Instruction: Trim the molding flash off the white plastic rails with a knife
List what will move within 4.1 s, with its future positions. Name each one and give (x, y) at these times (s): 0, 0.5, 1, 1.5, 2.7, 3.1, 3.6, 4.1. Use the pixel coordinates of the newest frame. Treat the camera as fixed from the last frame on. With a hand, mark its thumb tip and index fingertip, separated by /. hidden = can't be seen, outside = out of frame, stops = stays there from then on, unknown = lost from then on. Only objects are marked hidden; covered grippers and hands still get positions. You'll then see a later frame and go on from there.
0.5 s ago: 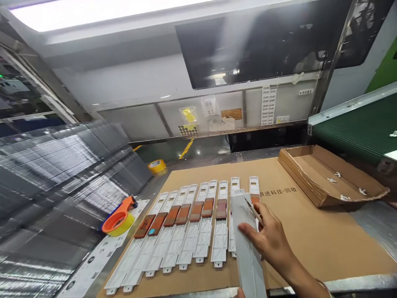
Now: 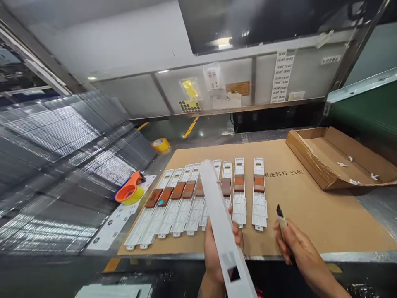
small trimming knife: (283, 228) (263, 287) (255, 292) (254, 292) (253, 291) outside (276, 263) (267, 258)
long white plastic rail: (223, 232) (209, 226) (208, 227) (209, 228) (213, 227) (212, 223) (200, 220) (198, 221)
left hand: (216, 217)/(232, 209) (199, 212)/(210, 197) (199, 214)/(209, 200) (199, 214)/(208, 198) (204, 214)/(213, 202) (202, 213)/(212, 199) (216, 219)/(209, 218) (221, 221)/(208, 221)
right hand: (284, 227)/(271, 229) (264, 294)/(258, 294) (252, 296)/outside (255, 292)/outside (254, 293)/outside outside (279, 273)/(272, 258) (273, 268)/(268, 254)

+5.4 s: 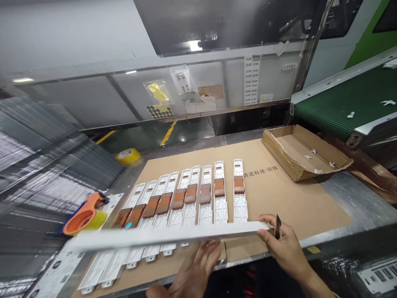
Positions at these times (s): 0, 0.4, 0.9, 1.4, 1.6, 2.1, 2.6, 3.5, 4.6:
small trimming knife: (277, 228) (263, 251) (238, 275) (236, 274) (236, 274) (236, 280) (246, 269) (243, 256) (298, 204)
long white plastic rail: (174, 236) (182, 220) (187, 224) (192, 223) (192, 223) (193, 221) (195, 224) (170, 235) (259, 205)
right hand: (257, 230)/(254, 224) (253, 259)/(247, 238) (241, 277)/(241, 287) (237, 273)/(244, 288) (238, 273)/(244, 288) (234, 278)/(242, 293) (249, 275)/(238, 279) (248, 263)/(244, 260) (286, 198)/(288, 198)

